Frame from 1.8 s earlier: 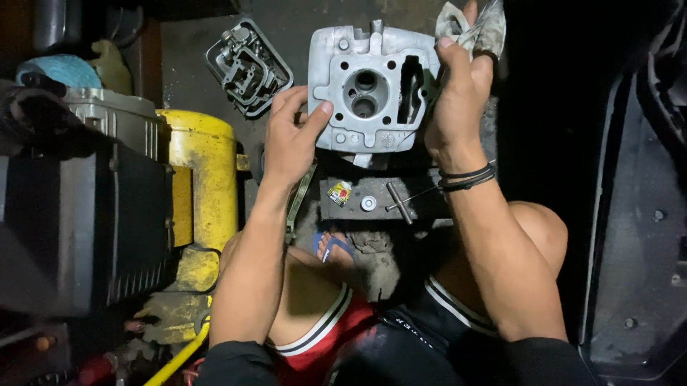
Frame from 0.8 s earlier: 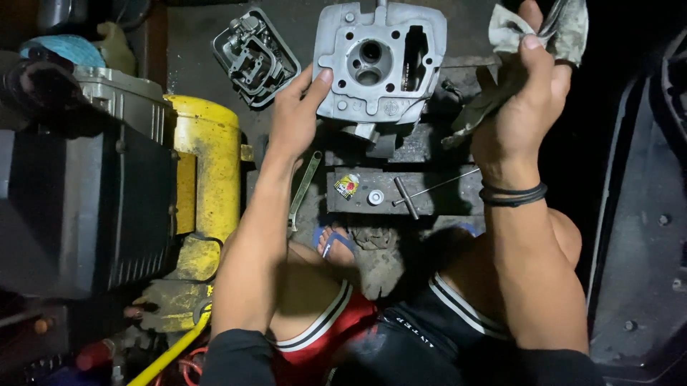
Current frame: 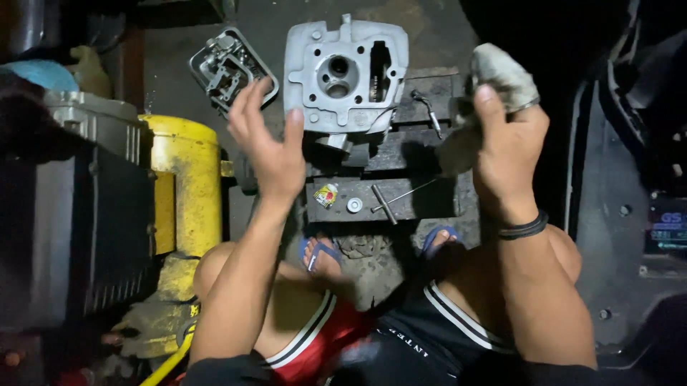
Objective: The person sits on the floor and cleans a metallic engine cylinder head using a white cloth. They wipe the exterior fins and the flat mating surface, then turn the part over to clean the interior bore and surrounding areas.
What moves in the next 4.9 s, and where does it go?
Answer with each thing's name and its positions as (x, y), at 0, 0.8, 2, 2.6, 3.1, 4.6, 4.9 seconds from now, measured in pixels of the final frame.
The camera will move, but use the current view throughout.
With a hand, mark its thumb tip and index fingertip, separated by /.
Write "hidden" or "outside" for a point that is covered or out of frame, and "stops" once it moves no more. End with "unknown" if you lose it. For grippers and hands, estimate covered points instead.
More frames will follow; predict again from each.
stained white cloth: (498, 86) (452, 117) (408, 162) (401, 167) (397, 162) (406, 171) (406, 171)
small yellow paste tube: (326, 195) (326, 195) (330, 198) (337, 204) (344, 196) (379, 167) (382, 169)
left hand: (297, 108)/(269, 80) (323, 136)/(317, 111) (323, 212)/(316, 186) (329, 210)/(330, 195) (338, 202)/(340, 187) (377, 173)/(382, 165) (383, 174)/(383, 169)
right hand: (467, 77)/(470, 69) (427, 132)/(443, 140) (418, 184)/(431, 182) (427, 181)/(419, 180) (421, 179)/(422, 177) (392, 175)/(396, 149) (393, 176)/(396, 158)

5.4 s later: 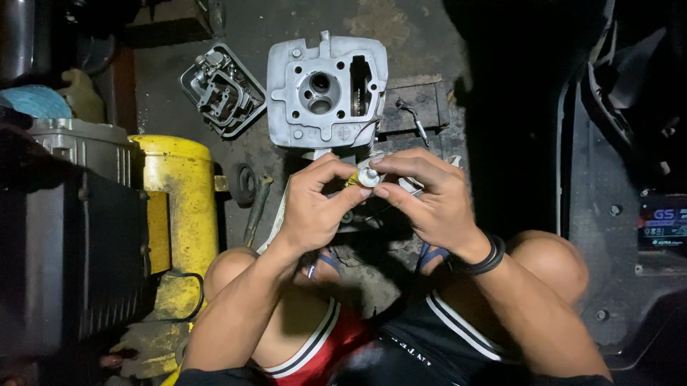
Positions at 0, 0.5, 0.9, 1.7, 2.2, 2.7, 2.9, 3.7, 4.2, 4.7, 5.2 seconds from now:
silver finned engine cylinder head: (327, 92) (327, 92) (327, 92) (327, 92) (327, 92) (338, 111) (339, 96) (340, 108) (329, 97) stops
small yellow paste tube: (362, 179) (360, 173) (357, 166) (321, 209) (311, 212) stops
left hand: (370, 187)/(366, 184) (370, 187)/(365, 188) (361, 179)/(355, 170) (316, 217)/(309, 203) (236, 103)/(232, 90) (293, 90)/(295, 59) (301, 98)/(264, 51) (333, 114)/(294, 67) (314, 86)/(276, 54) stops
right hand: (377, 185)/(376, 165) (374, 179)/(373, 160) (403, 172)/(405, 138) (414, 152)/(419, 119) (415, 112)/(442, 57) (422, 72)/(425, 28) (449, 59)/(443, 3) (434, 95)/(460, 40) (369, 170)/(356, 130) (356, 161)/(347, 126) (360, 162)/(352, 122)

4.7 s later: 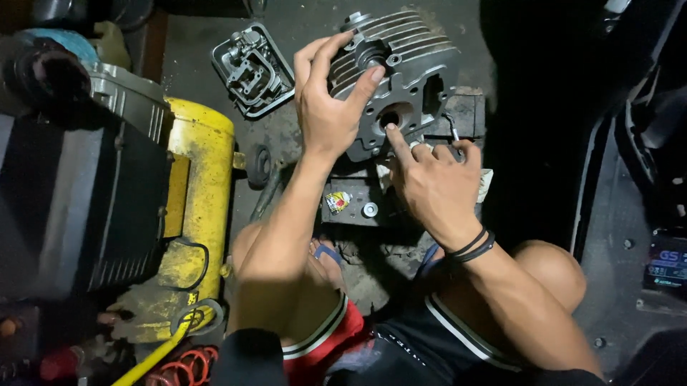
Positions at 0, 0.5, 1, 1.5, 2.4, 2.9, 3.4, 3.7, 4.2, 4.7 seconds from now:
silver finned engine cylinder head: (391, 84) (396, 83) (398, 83) (398, 82) (396, 81) (396, 81) (401, 83) (404, 75) (456, 66) (468, 72)
left hand: (383, 72)/(351, 36) (381, 73)/(351, 36) (385, 73)/(353, 35) (385, 73)/(352, 36) (381, 72)/(351, 34) (380, 73)/(350, 36) (386, 74)/(357, 35) (399, 55)/(369, 21) (467, 51)/outside (484, 49)/outside
right hand: (396, 156)/(396, 120) (400, 157)/(400, 117) (393, 164)/(391, 125) (410, 143)/(387, 114) (388, 155)/(386, 121) (388, 161)/(383, 127) (407, 154)/(400, 123) (442, 141)/(424, 108) (452, 141)/(435, 113) (501, 132)/(493, 97)

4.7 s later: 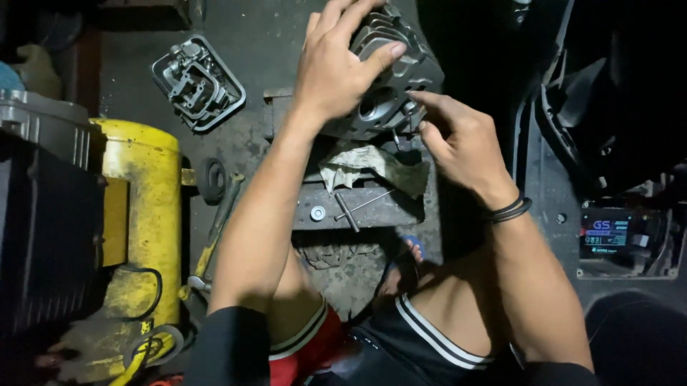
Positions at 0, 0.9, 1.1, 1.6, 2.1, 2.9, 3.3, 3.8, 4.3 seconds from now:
silver finned engine cylinder head: (386, 73) (406, 84) (409, 83) (409, 86) (408, 85) (411, 87) stops
left hand: (399, 50)/(381, 3) (433, 64)/(427, 17) (437, 65)/(428, 16) (438, 67)/(431, 17) (435, 69)/(430, 19) (438, 78)/(435, 25) stops
right hand: (427, 126)/(415, 94) (419, 155)/(400, 116) (408, 145)/(403, 112) (414, 139)/(401, 114) (419, 152)/(401, 119) (408, 146)/(407, 144) (409, 153)/(401, 132) (403, 159)/(400, 130) (392, 159)/(389, 132)

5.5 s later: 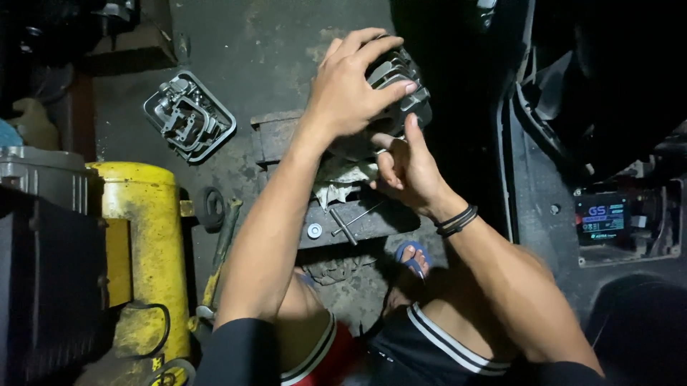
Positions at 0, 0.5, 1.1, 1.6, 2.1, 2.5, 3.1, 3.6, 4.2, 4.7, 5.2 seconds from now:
right hand: (417, 114)/(365, 142) (395, 126)/(369, 142) (384, 163)/(381, 146) (394, 158)/(384, 138) (394, 161)/(388, 144) (380, 164)/(385, 149) (384, 169)/(386, 146) (370, 182)/(367, 146) (372, 162)/(373, 159) (387, 147)/(382, 156) (385, 151)/(374, 152)

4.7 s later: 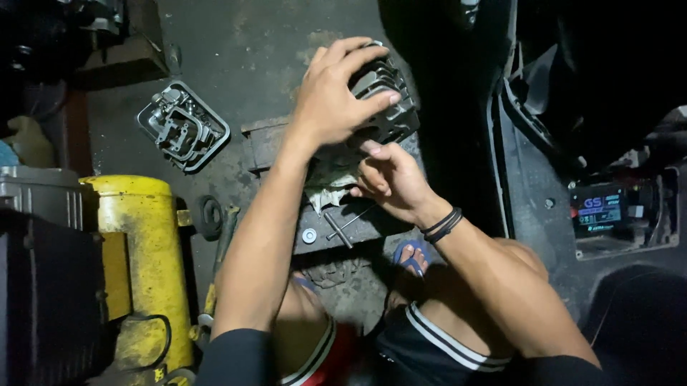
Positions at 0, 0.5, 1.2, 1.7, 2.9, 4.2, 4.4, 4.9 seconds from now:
left hand: (391, 98)/(382, 51) (391, 98)/(383, 51) (391, 96)/(384, 51) (392, 100)/(385, 51) (400, 96)/(394, 51) (404, 93)/(396, 49) stops
right hand: (377, 148)/(372, 158) (375, 152)/(364, 153) (361, 160)/(370, 157) (377, 144)/(374, 156) (401, 146)/(395, 140) (403, 143)/(401, 138) (400, 149)/(388, 128) (401, 151)/(389, 135)

